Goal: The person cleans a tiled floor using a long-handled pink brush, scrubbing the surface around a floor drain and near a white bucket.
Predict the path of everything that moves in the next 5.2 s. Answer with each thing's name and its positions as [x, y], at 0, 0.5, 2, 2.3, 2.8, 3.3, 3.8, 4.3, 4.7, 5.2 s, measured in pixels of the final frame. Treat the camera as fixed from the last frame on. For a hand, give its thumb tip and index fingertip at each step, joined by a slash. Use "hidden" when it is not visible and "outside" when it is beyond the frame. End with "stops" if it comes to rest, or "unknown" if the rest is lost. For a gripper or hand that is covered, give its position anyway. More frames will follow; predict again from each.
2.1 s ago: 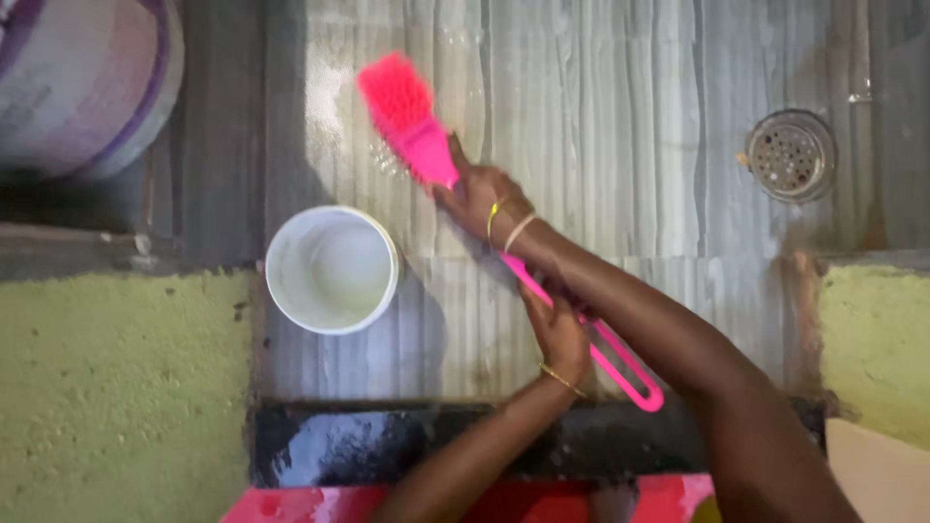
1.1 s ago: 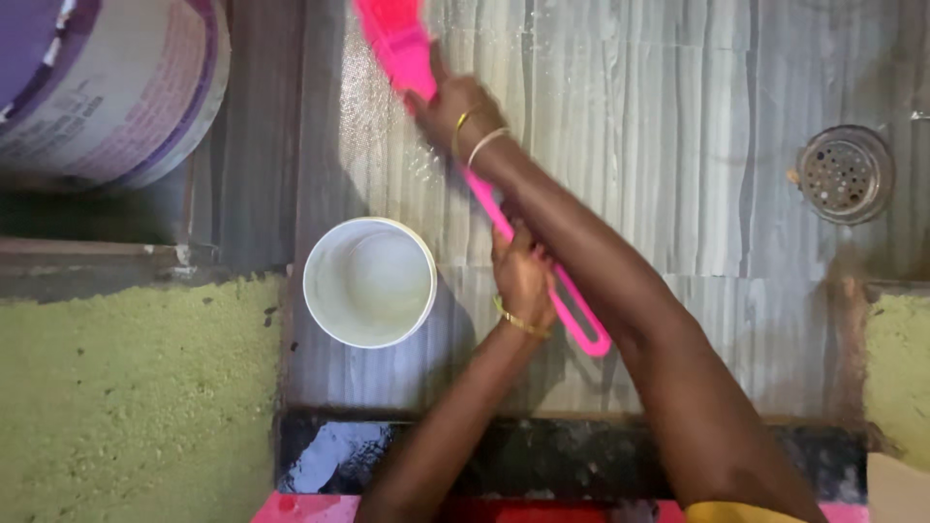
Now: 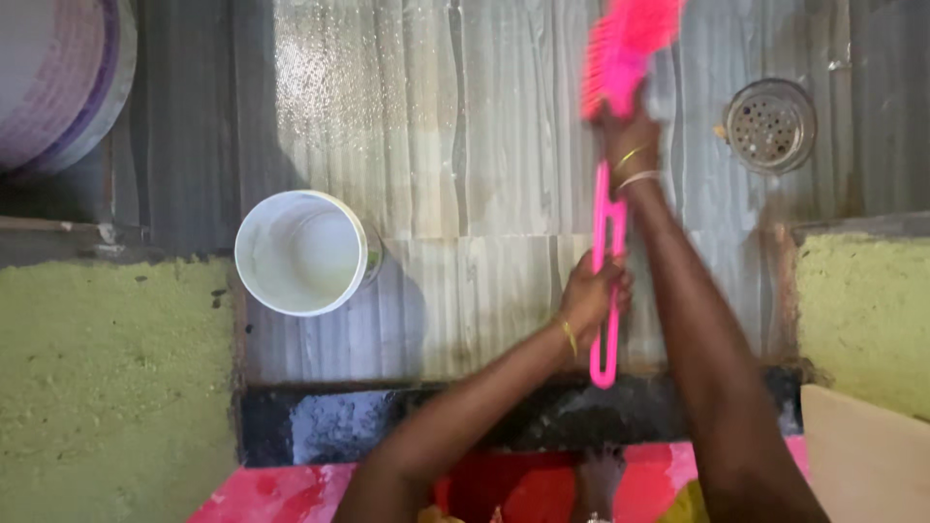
long-handled pink scrub brush: [610, 177] [655, 195] [516, 228] [544, 329] [541, 293] [576, 245] [534, 180] [442, 173] [544, 172] [585, 180]
left hand: [619, 262]/[622, 257] [663, 276]/[661, 280] [591, 308]/[607, 324] [607, 364]/[630, 376] [601, 350]/[615, 369] [619, 298]/[630, 299] [559, 222]/[565, 230] [502, 195]/[509, 184] [569, 212]/[575, 210] [605, 221]/[611, 223]
right hand: [583, 112]/[627, 80] [626, 129]/[670, 107] [469, 198]/[490, 127] [475, 278]/[485, 204] [490, 242]/[513, 176] [525, 183]/[550, 130] [485, 109]/[512, 70] [401, 91]/[425, 48] [531, 67]/[545, 66] [565, 91]/[585, 83]

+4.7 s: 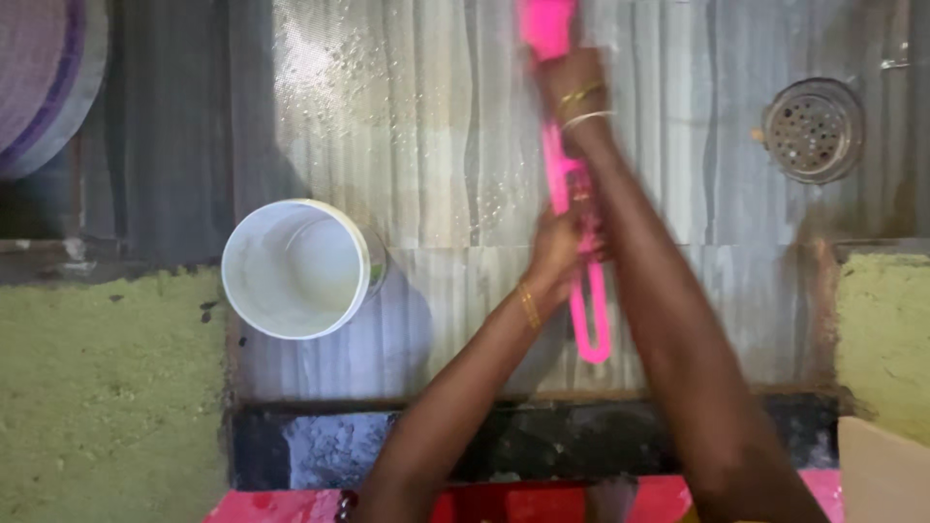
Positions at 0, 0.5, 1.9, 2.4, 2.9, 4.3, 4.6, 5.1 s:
long-handled pink scrub brush: [561, 157] [605, 166] [630, 211] [654, 249] [645, 275] [582, 183] [723, 156] [723, 115]
left hand: [586, 202]/[593, 199] [625, 212]/[631, 214] [659, 279]/[662, 293] [680, 305]/[680, 312] [657, 307]/[661, 334] [648, 253]/[651, 265] [711, 239]/[717, 241] [719, 191]/[732, 201]
right hand: [552, 39]/[567, 38] [588, 67]/[610, 58] [606, 134]/[641, 110] [645, 160]/[697, 116] [642, 181]/[703, 138] [553, 95]/[595, 39] [706, 65]/[747, 46] [714, 22]/[742, 18]

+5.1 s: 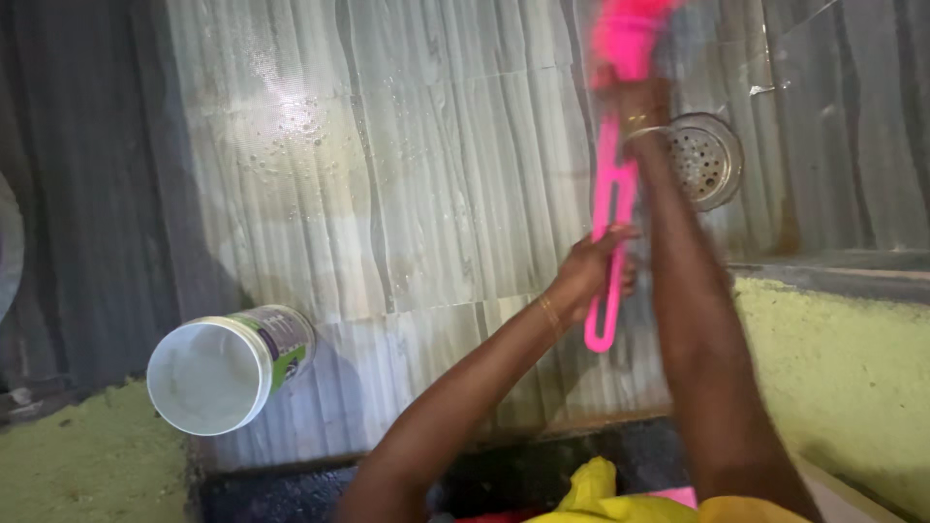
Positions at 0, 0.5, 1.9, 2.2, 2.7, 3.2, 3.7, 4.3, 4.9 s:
long-handled pink scrub brush: [616, 157] [702, 174] [461, 178] [377, 176] [354, 215] [395, 264] [344, 282] [469, 263] [546, 209]
left hand: [617, 232]/[634, 237] [680, 251]/[689, 267] [485, 255]/[497, 258] [422, 244]/[451, 251] [441, 284]/[458, 286] [464, 296]/[495, 313] [434, 316]/[470, 326] [521, 328]/[553, 345] [530, 294]/[569, 317]
right hand: [595, 72]/[626, 60] [700, 95]/[735, 72] [418, 93]/[454, 88] [320, 102]/[352, 111] [298, 162]/[329, 152] [325, 191]/[327, 114] [271, 247]/[263, 174] [415, 198]/[437, 147] [521, 122]/[562, 88]

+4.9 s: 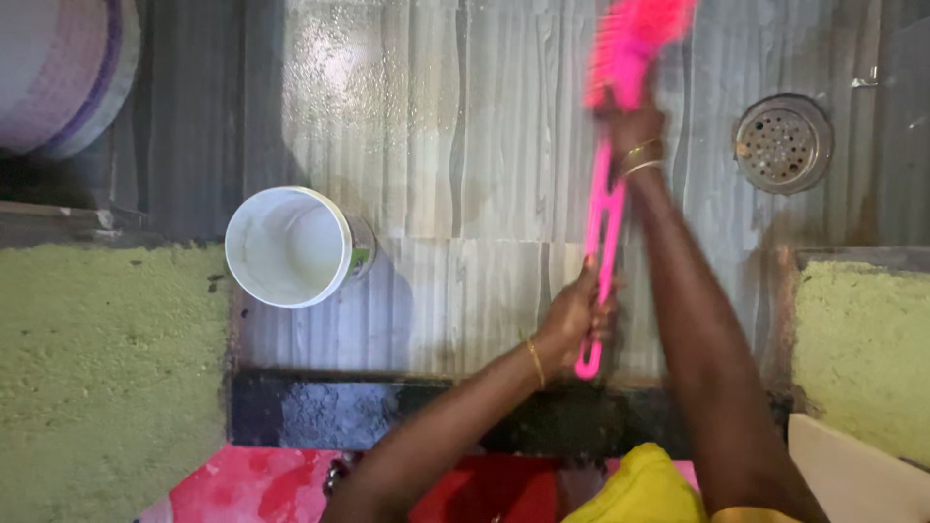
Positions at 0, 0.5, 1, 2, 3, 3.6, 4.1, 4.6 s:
long-handled pink scrub brush: [610, 177] [642, 188] [676, 207] [710, 177] [705, 184] [714, 191] [679, 178] [573, 194]
left hand: [582, 256]/[616, 286] [605, 272]/[634, 300] [640, 293]/[681, 320] [672, 261]/[702, 277] [678, 262]/[705, 285] [719, 207]/[723, 216] [660, 175]/[703, 195] [549, 210]/[581, 226]
right hand: [600, 89]/[644, 65] [636, 103]/[650, 99] [675, 123]/[696, 125] [714, 88]/[736, 91] [710, 96]/[708, 109] [723, 82]/[723, 85] [658, 59]/[666, 68] [548, 91]/[598, 39]

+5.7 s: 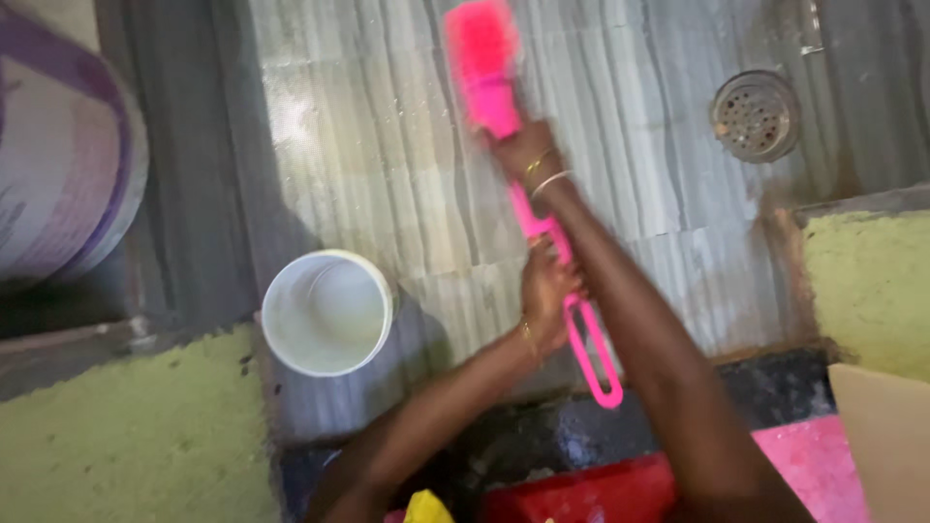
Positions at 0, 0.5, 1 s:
long-handled pink scrub brush: [529, 206] [528, 195] [528, 180]
left hand: [538, 244]/[565, 244] [535, 238]/[563, 239] [534, 224]/[563, 223]
right hand: [479, 131]/[501, 106] [479, 120]/[498, 87] [484, 93]/[489, 94]

